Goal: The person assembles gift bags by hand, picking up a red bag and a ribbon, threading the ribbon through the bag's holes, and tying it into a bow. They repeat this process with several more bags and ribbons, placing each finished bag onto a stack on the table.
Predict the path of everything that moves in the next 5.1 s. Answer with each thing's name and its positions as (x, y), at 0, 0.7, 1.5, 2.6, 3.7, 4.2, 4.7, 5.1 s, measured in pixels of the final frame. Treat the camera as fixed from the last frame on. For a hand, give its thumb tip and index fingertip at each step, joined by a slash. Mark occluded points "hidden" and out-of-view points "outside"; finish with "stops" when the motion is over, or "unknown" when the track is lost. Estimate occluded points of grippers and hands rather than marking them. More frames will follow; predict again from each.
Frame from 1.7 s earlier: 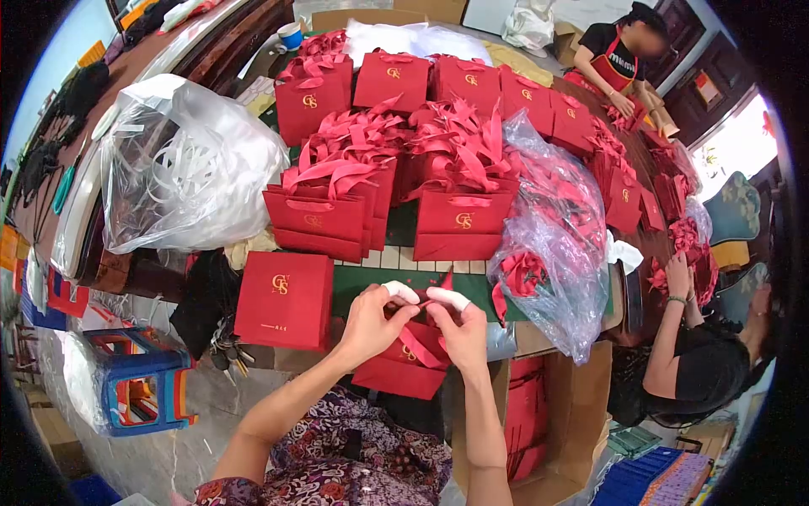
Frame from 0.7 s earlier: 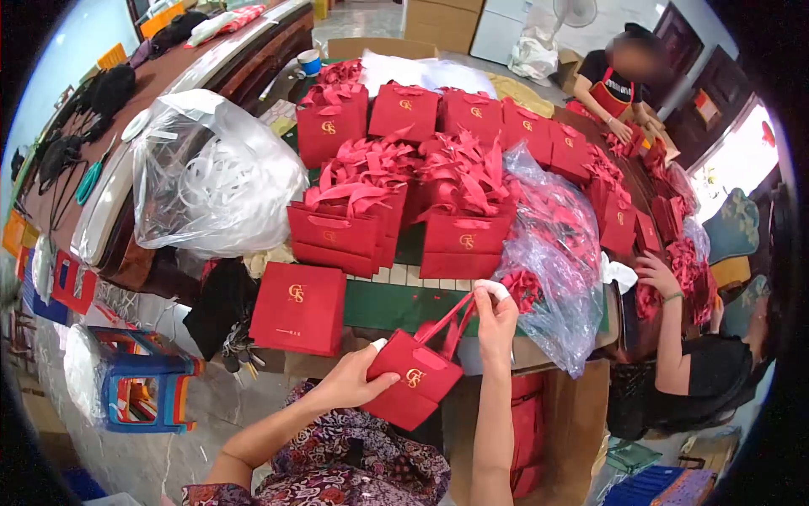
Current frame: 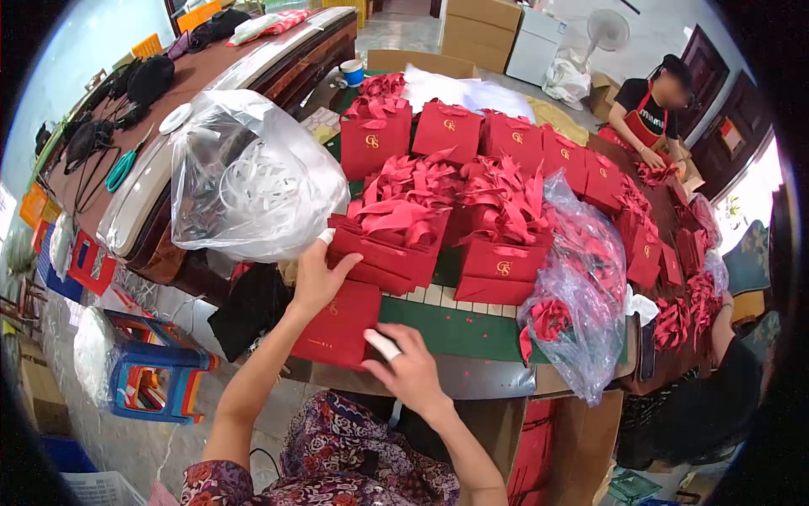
red paper gift bag: (341, 324) (417, 347) (431, 351) (435, 373) (438, 383) (441, 393) (427, 398) (438, 399)
red ribbon: hidden (528, 344) (505, 341) (509, 334) (513, 335) (510, 339) (506, 339) (493, 356)
left hand: (358, 255)/(345, 234) (341, 262)/(313, 227) (423, 352)/(432, 335) (441, 358)/(440, 327) (446, 380)/(454, 363) (450, 375)/(451, 361) (442, 392)/(455, 385) (442, 398)/(451, 389)
right hand: (371, 356)/(374, 333) (445, 395)/(449, 378) (469, 386)/(474, 377) (458, 386)/(459, 371) (457, 371)/(468, 368) (472, 373)/(471, 367) (465, 374)/(465, 371) (470, 348)/(472, 350)

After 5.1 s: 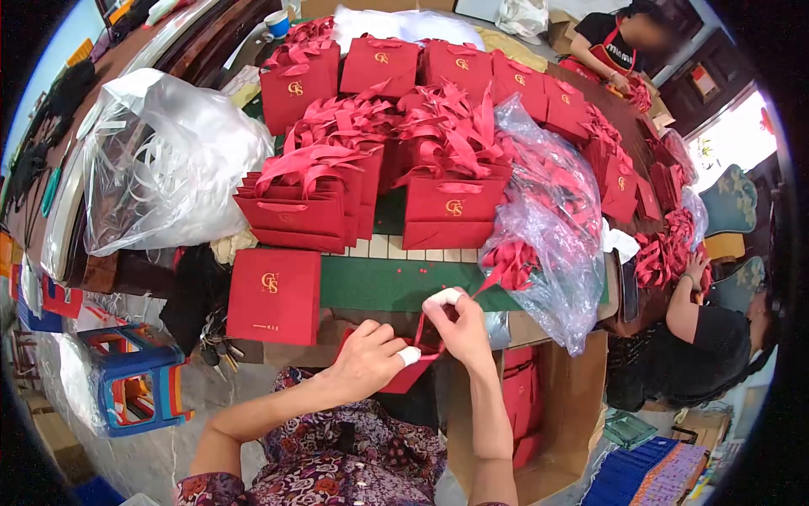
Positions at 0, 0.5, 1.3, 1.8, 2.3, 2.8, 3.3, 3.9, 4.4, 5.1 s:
red paper gift bag: (399, 366) (384, 341) (382, 322) (382, 322) (382, 322) (379, 333) (384, 342) (398, 344) (401, 340) (396, 358)
red ribbon: (453, 312) (435, 334) (430, 334) (419, 307) (421, 305) (433, 311) (437, 317) (439, 313) (441, 311) (428, 355)
left hand: (402, 365)/(411, 355) (395, 314)/(391, 306) (383, 373)/(390, 366) (379, 347)/(376, 333) (371, 331)/(365, 304) (359, 304)/(358, 290) (369, 318)/(371, 310) (375, 322)/(378, 315) (384, 327)/(378, 312) (388, 339)/(392, 327)
right hand: (426, 305)/(430, 307) (454, 345)/(457, 336) (441, 327)/(437, 325) (391, 351)/(393, 331) (382, 342)/(387, 326) (393, 323)/(398, 317) (386, 326)/(394, 326) (386, 327)/(396, 324) (393, 329)/(394, 316) (400, 324)/(403, 325)

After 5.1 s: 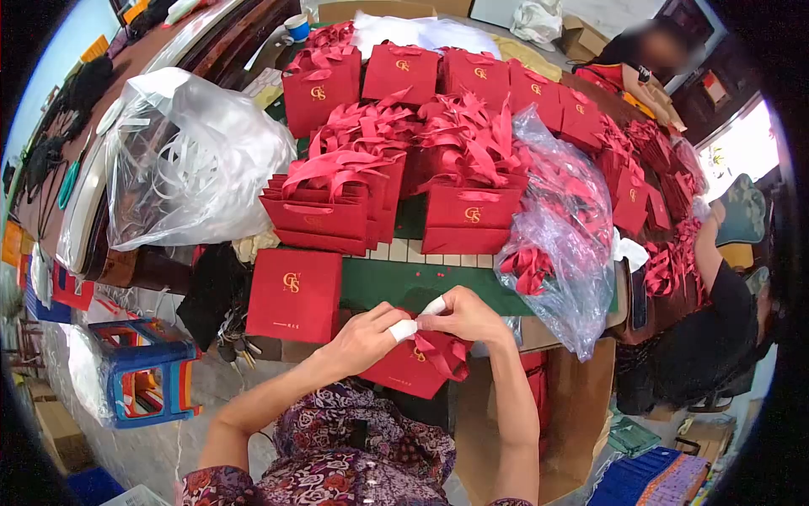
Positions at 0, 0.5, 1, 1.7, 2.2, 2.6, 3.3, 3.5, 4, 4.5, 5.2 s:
red paper gift bag: (412, 358) (407, 354) (408, 357) (413, 357) (419, 355) (427, 367) (397, 295) (405, 321) (400, 323) (400, 323) (411, 334)
red ribbon: (444, 355) (432, 353) (439, 338) (445, 346) (450, 341) (474, 316) (428, 255) (452, 283) stops
red ribbon: hidden hidden hidden hidden hidden hidden (527, 276) (520, 280) (487, 306) (484, 325) (494, 319)
left hand: (406, 340)/(411, 328) (403, 321)/(407, 317) (410, 315)/(408, 297) (434, 298)/(432, 293) (438, 306)/(434, 294) (416, 372)/(419, 304) (388, 337)/(402, 298) (430, 370)/(441, 338) (435, 351)/(441, 334) (431, 352)/(430, 336) (431, 336)/(440, 304)
right hand: (418, 325)/(420, 326) (411, 303)/(413, 305) (466, 278)/(465, 278) (471, 306)/(474, 303) (463, 297)/(459, 291) (493, 285)/(487, 282) (528, 296)/(536, 290) (509, 304)/(516, 300) (468, 337)/(463, 334) (475, 357)/(498, 351) (456, 352)/(462, 345)

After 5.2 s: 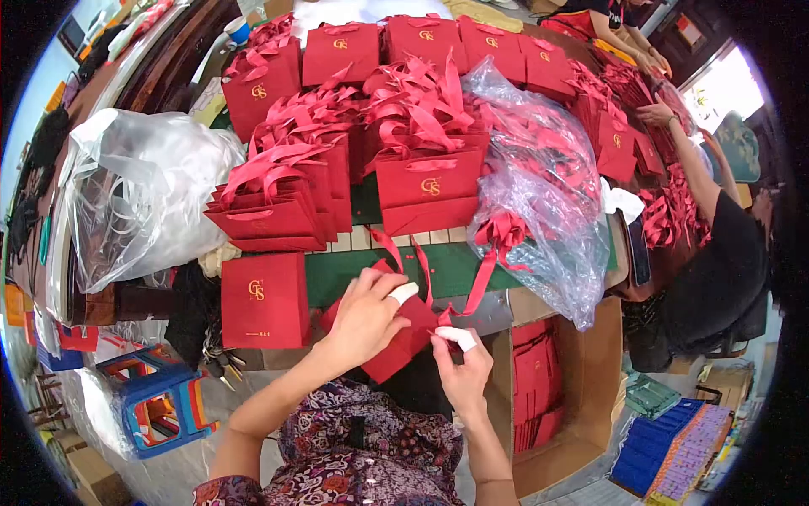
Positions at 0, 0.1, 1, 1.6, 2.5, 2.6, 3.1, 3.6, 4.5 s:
red paper gift bag: (383, 326) (384, 326) (397, 348) (378, 347) (377, 337) (381, 337) (379, 332) (377, 338) (383, 343)
red ribbon: (473, 299) (474, 299) (474, 292) (479, 285) (456, 319) (459, 320) (456, 343) (433, 328) (432, 323)
left hand: (405, 325)/(409, 291) (406, 324)/(412, 294) (408, 334)/(408, 315) (398, 350)/(408, 339) (387, 304)/(382, 293) (390, 303)/(384, 291) (352, 310)/(346, 288) (357, 320)/(354, 299) (362, 314)/(365, 305)
right hand: (436, 340)/(441, 332) (434, 333)/(439, 326) (420, 332)/(425, 321) (420, 324)/(422, 320) (487, 291)/(488, 285) (489, 287)/(491, 288) (471, 288)/(479, 292) (379, 322)/(383, 315) (382, 321)/(386, 316)

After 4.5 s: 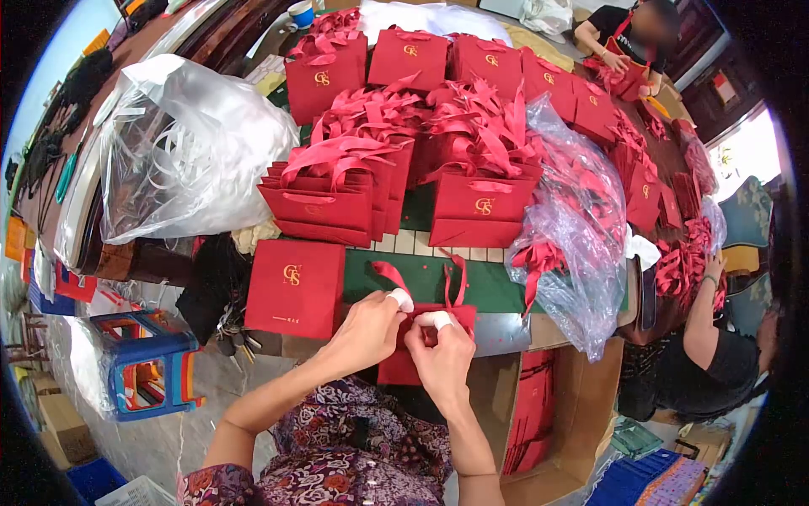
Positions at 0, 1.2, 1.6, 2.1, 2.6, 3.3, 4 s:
red paper gift bag: (415, 347) (424, 352) (424, 348) (425, 345) (422, 358) (432, 356) (420, 353)
red ribbon: (465, 334) (473, 342) (473, 339) (468, 333) (440, 369) (442, 361) (439, 350)
left hand: (400, 316)/(403, 307) (402, 323)/(402, 317) (404, 324)/(405, 315) (408, 322)/(411, 312) (416, 341)/(420, 331) (417, 323)/(413, 313) (435, 294)/(426, 288)
right hand: (417, 326)/(422, 321) (422, 333)/(431, 328) (417, 332)/(424, 327) (413, 329)/(425, 320) (433, 327)/(431, 323) (472, 282)/(468, 277) (457, 291)/(457, 286)

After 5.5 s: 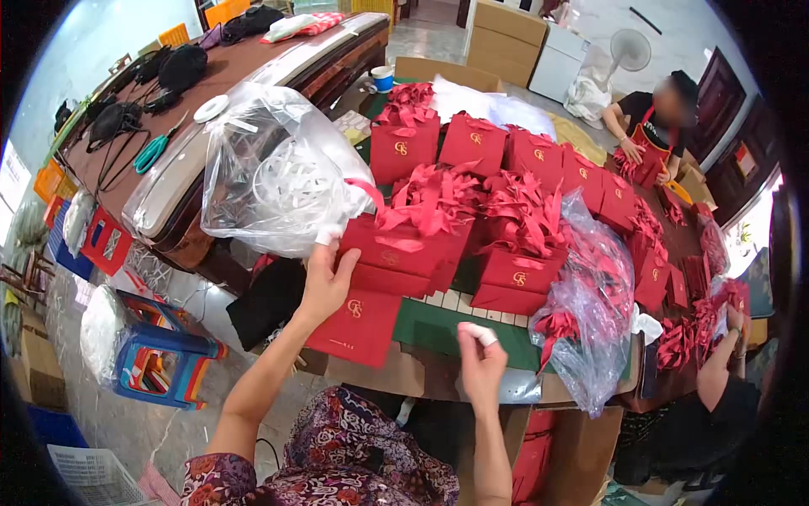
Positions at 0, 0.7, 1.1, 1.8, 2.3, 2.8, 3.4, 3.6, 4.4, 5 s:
red paper gift bag: (355, 324) (380, 342) (432, 357) (436, 361) (439, 369) (444, 381) (449, 384) (450, 384) (448, 389) (439, 390)
red ribbon: (546, 349) (546, 349) (546, 349) (548, 352) (530, 356) (534, 354) (531, 353) (530, 353) (531, 352) (538, 354)
left hand: (356, 253)/(352, 232) (351, 253)/(337, 246) (351, 262)/(335, 234) (446, 349)/(453, 324) (454, 360)/(460, 335) (462, 363)/(470, 349) (458, 365)/(472, 351) (458, 366)/(473, 350) (473, 365)/(469, 351) (458, 397)/(473, 391)
right hand: (463, 334)/(462, 328) (411, 390)/(410, 369) (459, 404)/(465, 389) (536, 377)/(539, 370) (482, 378)/(486, 366) (482, 368)/(487, 362) (482, 366)/(487, 361) (479, 366)/(484, 361) (483, 370)/(487, 358) (476, 376)/(473, 365)

